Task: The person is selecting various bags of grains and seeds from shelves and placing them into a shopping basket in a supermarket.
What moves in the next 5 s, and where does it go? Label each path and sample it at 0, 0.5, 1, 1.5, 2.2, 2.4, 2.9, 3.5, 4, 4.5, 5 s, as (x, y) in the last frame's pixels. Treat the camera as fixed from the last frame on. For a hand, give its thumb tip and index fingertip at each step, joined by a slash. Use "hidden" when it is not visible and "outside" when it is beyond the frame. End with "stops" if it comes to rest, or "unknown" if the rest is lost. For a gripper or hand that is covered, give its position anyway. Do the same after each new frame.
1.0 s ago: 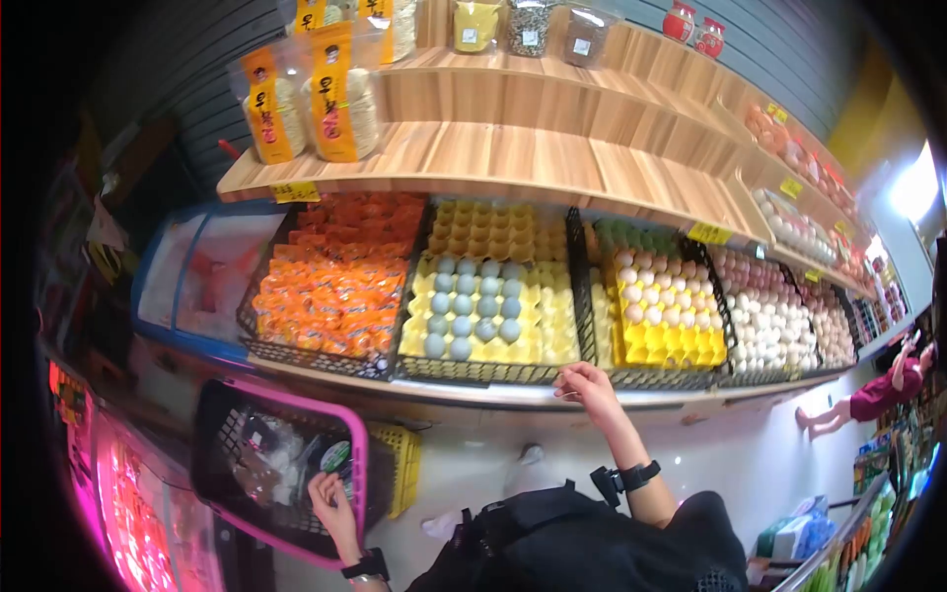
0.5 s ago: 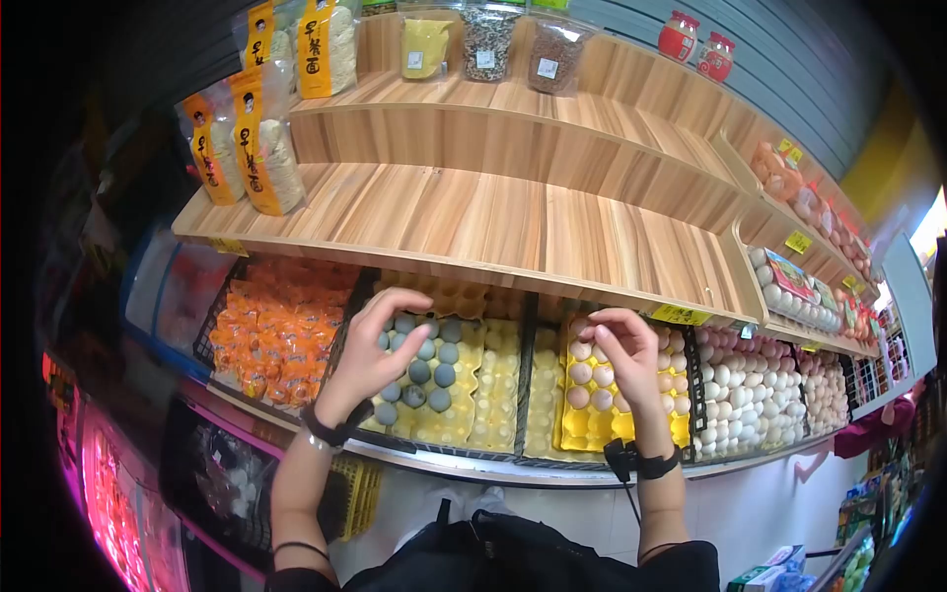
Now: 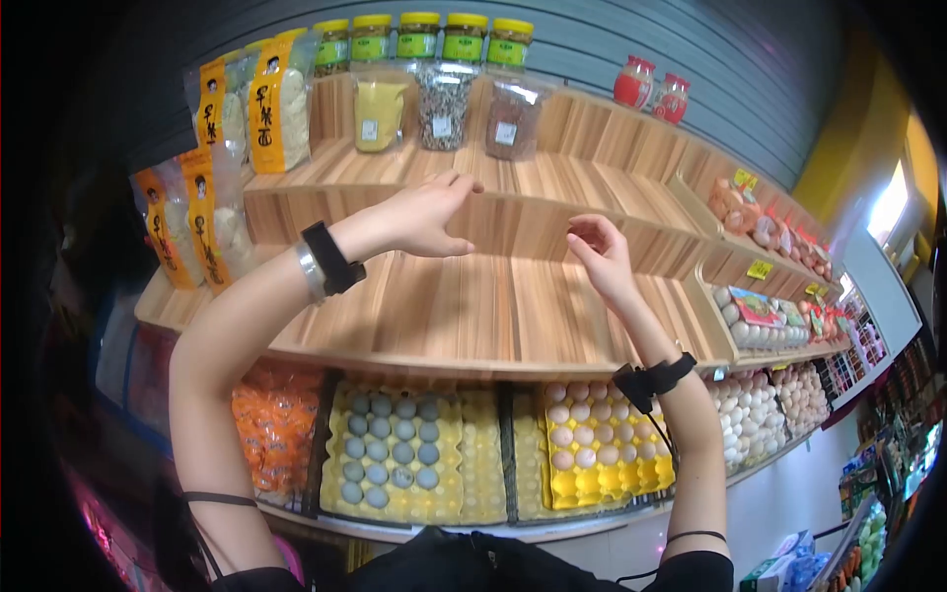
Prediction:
clear bag of reddish-brown grain: (512, 118) (512, 114) (519, 123) (528, 129) (556, 494) (503, 533) (397, 561) (260, 585) (210, 547) stops
left hand: (470, 250)/(477, 187) (513, 154)/(470, 114) (518, 149)/(481, 123) (531, 137)/(504, 129) (546, 540)/(527, 475) (518, 575)/(466, 533) outside/(366, 580) outside outside outside outside
right hand: (570, 237)/(572, 224) (516, 156)/(548, 139) (512, 150)/(535, 141) (527, 151)/(547, 151) (542, 532)/(562, 491) (510, 561)/(507, 530) outside/(396, 568) outside/(252, 590) (197, 556)/(201, 537) (216, 550)/(217, 545) (309, 518)/(312, 510)

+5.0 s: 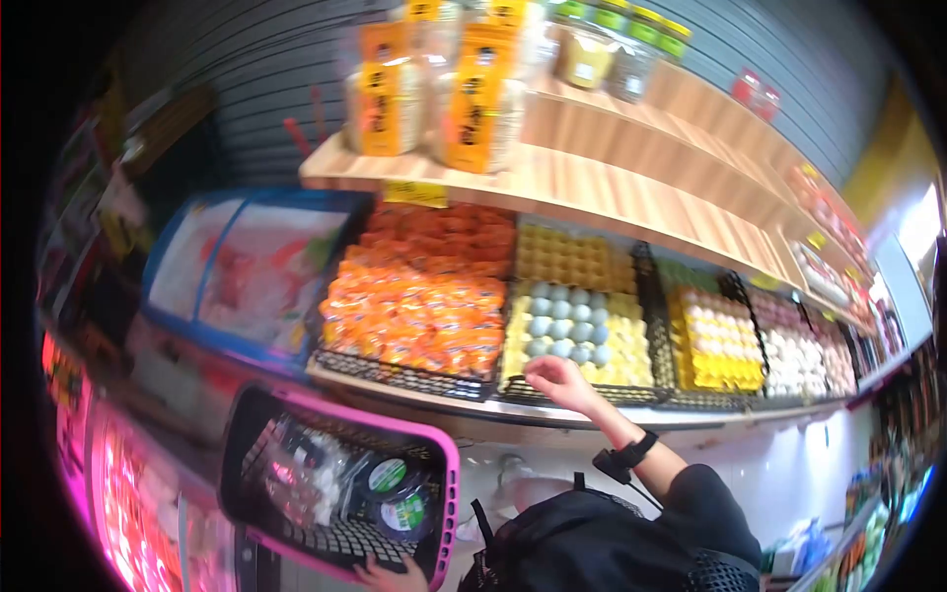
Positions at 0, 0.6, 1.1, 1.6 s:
left hand: (399, 556)/(366, 565) (614, 261)/(611, 230) (639, 93)/(617, 68) (642, 100)/(604, 69)
right hand: (527, 378)/(526, 372) (685, 195)/(683, 181) (637, 97)/(664, 90) (639, 103)/(662, 87)

